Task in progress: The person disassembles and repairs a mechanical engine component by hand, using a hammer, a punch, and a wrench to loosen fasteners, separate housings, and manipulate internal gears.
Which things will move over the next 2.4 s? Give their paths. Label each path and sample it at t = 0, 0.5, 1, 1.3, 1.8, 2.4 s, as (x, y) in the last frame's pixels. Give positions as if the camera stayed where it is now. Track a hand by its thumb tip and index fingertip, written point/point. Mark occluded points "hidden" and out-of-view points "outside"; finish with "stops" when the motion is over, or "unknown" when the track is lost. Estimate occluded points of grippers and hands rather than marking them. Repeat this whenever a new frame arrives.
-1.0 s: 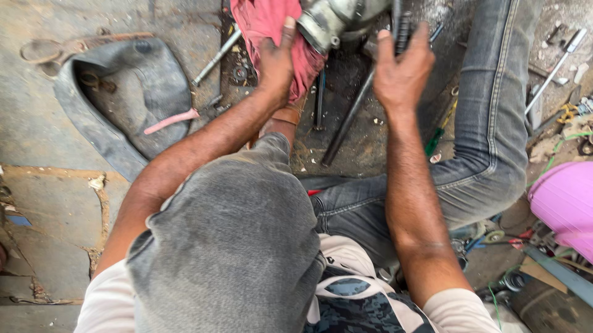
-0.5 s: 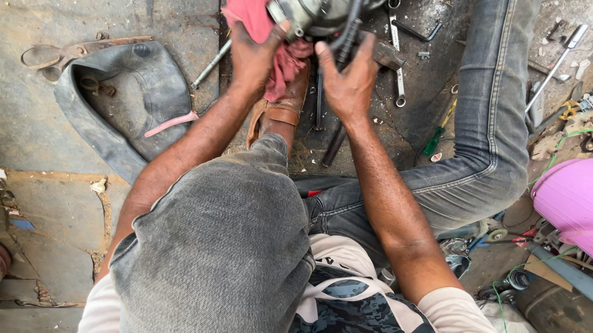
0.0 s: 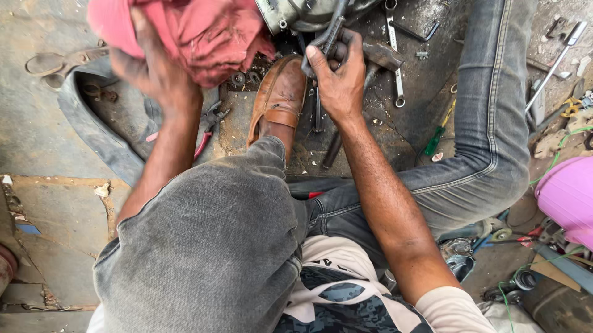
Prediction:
red cloth rag: (190, 35) (261, 29) (266, 31) (269, 53) (284, 45) (276, 39)
metal engine assembly with lever: (310, 13) (330, 12) (333, 16) (325, 13) (327, 11) outside
metal-handled hammer: (368, 79) (368, 79) (368, 79) (366, 87) (366, 86) (402, 80)
left hand: (142, 30)/(133, 24) (282, 39)/(290, 50) (287, 44)/(298, 32) (249, 54)/(283, 44) (307, 67)/(304, 58) (319, 38)/(314, 44)
right hand: (313, 49)/(330, 35) (311, 54)/(330, 26) (353, 93)/(388, 81) (340, 112)/(365, 110) (345, 106)/(341, 108) (380, 102)/(385, 108)

